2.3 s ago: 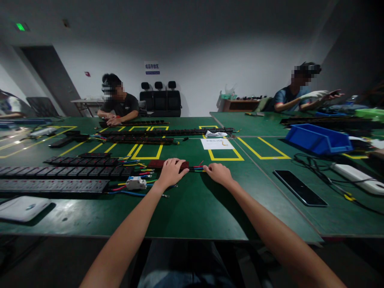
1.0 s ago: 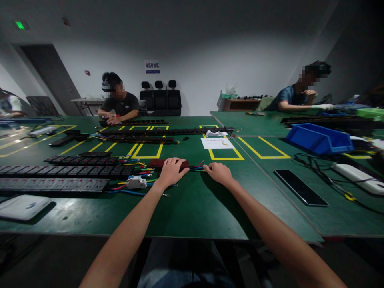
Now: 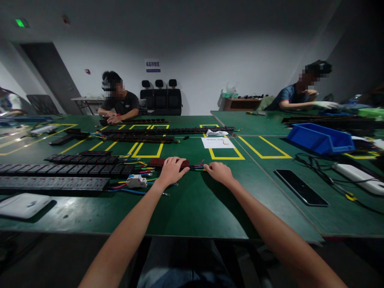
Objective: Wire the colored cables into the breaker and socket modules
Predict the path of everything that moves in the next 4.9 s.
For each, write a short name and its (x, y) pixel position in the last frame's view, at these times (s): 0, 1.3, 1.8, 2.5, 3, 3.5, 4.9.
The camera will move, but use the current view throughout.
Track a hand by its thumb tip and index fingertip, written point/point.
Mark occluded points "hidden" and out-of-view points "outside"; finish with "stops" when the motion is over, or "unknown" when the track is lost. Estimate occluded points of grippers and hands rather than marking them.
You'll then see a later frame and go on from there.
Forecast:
right hand: (204, 165)/(209, 173) (204, 165)/(209, 173) (204, 165)/(210, 173) (204, 165)/(210, 173) (204, 165)/(209, 173) (205, 164)/(209, 171) (211, 157)/(212, 164)

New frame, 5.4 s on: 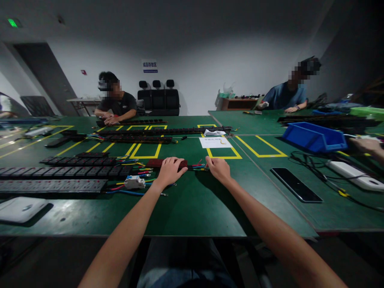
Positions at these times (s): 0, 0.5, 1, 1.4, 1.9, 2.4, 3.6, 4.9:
right hand: (207, 157)/(208, 168) (206, 160)/(207, 170) stops

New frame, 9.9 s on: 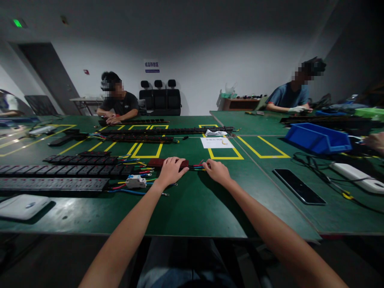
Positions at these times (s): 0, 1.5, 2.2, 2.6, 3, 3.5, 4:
left hand: (188, 168)/(185, 160) (188, 168)/(185, 160) (188, 168)/(185, 160) (188, 168)/(185, 160) (188, 168)/(185, 160) (188, 168)/(185, 160) (178, 170)/(184, 158)

